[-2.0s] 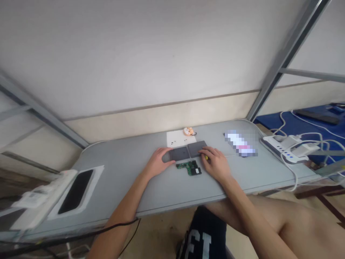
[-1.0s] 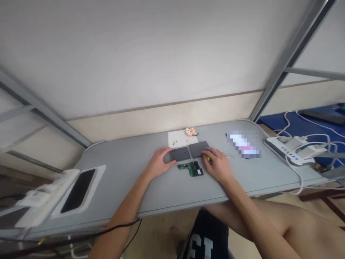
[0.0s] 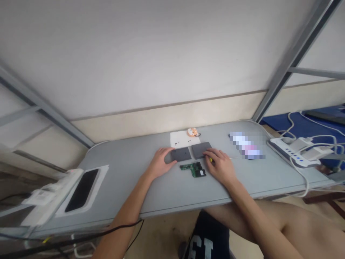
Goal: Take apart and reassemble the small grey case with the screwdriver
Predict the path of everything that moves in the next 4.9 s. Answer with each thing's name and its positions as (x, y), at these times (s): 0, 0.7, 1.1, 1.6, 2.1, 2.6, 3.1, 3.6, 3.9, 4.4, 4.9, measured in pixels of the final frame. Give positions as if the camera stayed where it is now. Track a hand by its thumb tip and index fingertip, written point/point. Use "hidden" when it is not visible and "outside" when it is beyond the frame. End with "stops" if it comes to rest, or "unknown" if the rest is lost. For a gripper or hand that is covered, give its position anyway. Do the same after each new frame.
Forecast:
black and yellow screwdriver: (215, 159) (215, 159) (215, 158) (218, 157) (218, 157) (219, 157) (218, 157) (211, 133) (211, 133) (214, 150) (213, 161)
left hand: (175, 160)/(175, 150) (176, 161)/(176, 150) (176, 161)/(177, 149) (180, 160)/(183, 148) (179, 160)/(181, 147) (178, 160)/(178, 146) (174, 155)/(177, 147) (169, 149)/(173, 144) (170, 148)/(173, 144) (178, 158)/(179, 146) (179, 162)/(180, 147)
right hand: (207, 157)/(203, 154) (207, 157)/(203, 154) (209, 156)/(204, 154) (213, 157)/(208, 154) (215, 157)/(209, 155) (214, 155)/(210, 154) (212, 156)/(208, 155) (192, 138)/(192, 138) (191, 138)/(190, 138) (197, 157)/(198, 153) (208, 160)/(202, 154)

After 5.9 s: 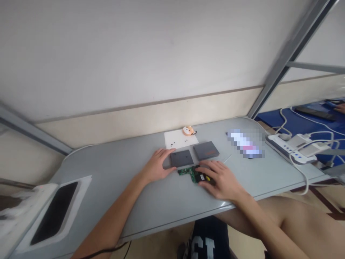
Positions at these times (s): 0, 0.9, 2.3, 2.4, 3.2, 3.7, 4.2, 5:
black and yellow screwdriver: (214, 171) (199, 154) (199, 133) (197, 134) (198, 136) (197, 137) (197, 137) (197, 140)
green circuit board: (195, 174) (182, 158) (187, 157) stops
left hand: (175, 167)/(177, 150) (174, 169)/(175, 150) (179, 166)/(183, 155) (178, 165)/(182, 155) (180, 150)/(181, 148) (179, 150)/(179, 151) (177, 150)/(179, 151) (189, 165)/(190, 151)
right hand: (201, 182)/(196, 171) (185, 164)/(186, 159) (199, 127)/(198, 133) (197, 127)/(197, 134) (205, 121)/(200, 133) (204, 121)/(199, 134) (203, 122)/(199, 134) (195, 131)/(197, 136)

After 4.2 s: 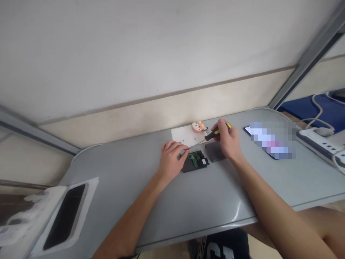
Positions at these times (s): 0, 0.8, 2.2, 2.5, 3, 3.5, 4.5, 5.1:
left hand: (187, 150)/(189, 151) (201, 166)/(201, 150) (200, 166)/(199, 160) stops
right hand: (219, 117)/(213, 132) (208, 128)/(211, 134) (204, 128)/(203, 128) (213, 124)/(209, 132) (214, 123)/(209, 133) (217, 122)/(214, 137) (215, 121)/(201, 124) (209, 125)/(211, 134)

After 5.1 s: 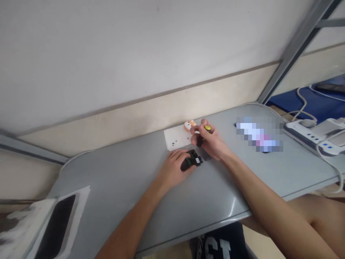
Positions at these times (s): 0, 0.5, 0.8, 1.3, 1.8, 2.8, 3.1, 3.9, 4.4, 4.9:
black and yellow screwdriver: (201, 139) (204, 135) (200, 139) (201, 139) (203, 137) (203, 135) (204, 135) (206, 135) (205, 133) (198, 133)
right hand: (198, 126)/(202, 133) (202, 122)/(206, 133) (201, 123)/(200, 130) (202, 123)/(201, 131) (197, 126)/(203, 133) (207, 118)/(200, 126) (202, 122)/(206, 132) (200, 123)/(203, 132) (203, 120)/(204, 128) (199, 123)/(197, 130)

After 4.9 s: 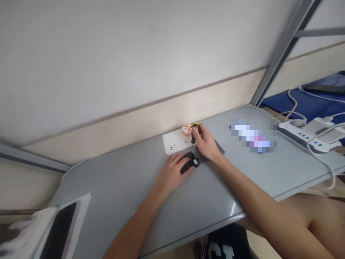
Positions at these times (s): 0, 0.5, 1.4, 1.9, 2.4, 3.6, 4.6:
black and yellow screwdriver: (194, 137) (199, 131) (194, 134) (194, 134) (193, 135) (184, 144) (176, 145)
left hand: (192, 166)/(191, 161) (182, 159)/(185, 159) (174, 152)/(175, 152) (175, 153)/(175, 153) (176, 153)/(175, 151) (170, 158)/(177, 158) (172, 159)/(178, 161)
right hand: (194, 127)/(193, 133) (203, 122)/(205, 127) (199, 122)/(198, 130) (199, 123)/(197, 130) (198, 123)/(196, 130) (184, 139)/(186, 140) (175, 131)/(173, 136)

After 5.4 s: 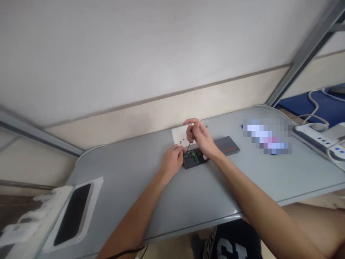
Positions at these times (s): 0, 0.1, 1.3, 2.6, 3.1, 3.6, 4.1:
right hand: (193, 122)/(188, 127) (196, 120)/(185, 126) (198, 118)/(189, 125) (193, 122)/(193, 131) (199, 117)/(189, 124) (196, 119)/(187, 126) (192, 122)/(189, 129)

